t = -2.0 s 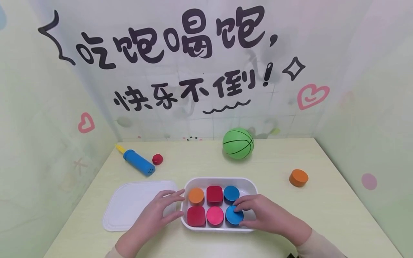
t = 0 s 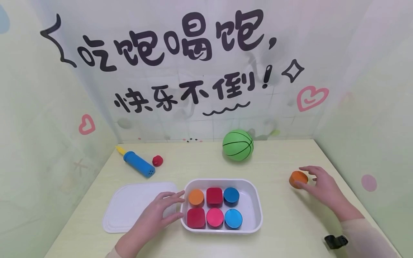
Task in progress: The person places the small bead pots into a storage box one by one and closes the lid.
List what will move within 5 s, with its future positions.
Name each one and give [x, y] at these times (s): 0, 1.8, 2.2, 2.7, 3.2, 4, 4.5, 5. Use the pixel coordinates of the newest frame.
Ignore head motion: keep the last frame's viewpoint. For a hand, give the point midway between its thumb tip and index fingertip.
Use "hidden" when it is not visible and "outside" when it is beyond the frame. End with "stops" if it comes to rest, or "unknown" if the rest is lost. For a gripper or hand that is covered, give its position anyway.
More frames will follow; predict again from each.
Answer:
round orange bead pot: [298, 179] [256, 192] [251, 198] [248, 204] [247, 207] stops
right hand: [299, 177] [259, 195] [252, 201] [249, 207] [248, 210] [254, 197] [260, 206] [259, 208]

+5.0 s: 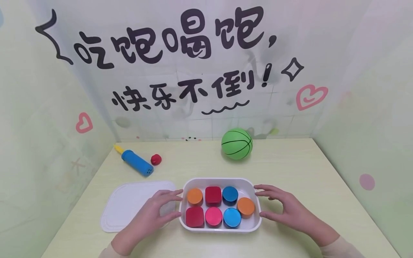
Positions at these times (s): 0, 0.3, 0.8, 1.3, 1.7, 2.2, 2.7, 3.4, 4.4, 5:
white storage box lid: [137, 206] [137, 206] [137, 206] [137, 206] [137, 206] [137, 206] [138, 207] [135, 204] [136, 190] [173, 193]
left hand: [183, 208] [172, 202] [134, 193] [109, 197] [104, 200] [108, 202] [107, 201] [102, 194] [100, 183] [135, 180]

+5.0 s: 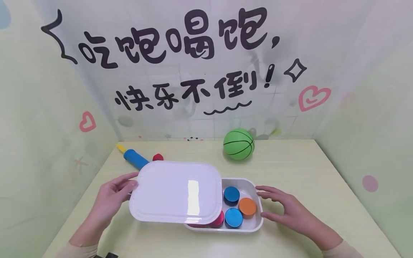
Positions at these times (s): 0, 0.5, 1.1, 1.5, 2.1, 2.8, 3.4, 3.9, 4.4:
white storage box lid: [176, 192] [207, 196] [218, 196] [221, 198] [223, 195] [224, 184] [221, 197] [222, 202] [222, 203]
left hand: [137, 179] [166, 179] [175, 182] [178, 183] [176, 185] [178, 184] [184, 194] [186, 202] [187, 202]
right hand: [259, 206] [259, 206] [267, 198] [268, 200] [273, 196] [273, 187] [259, 200] stops

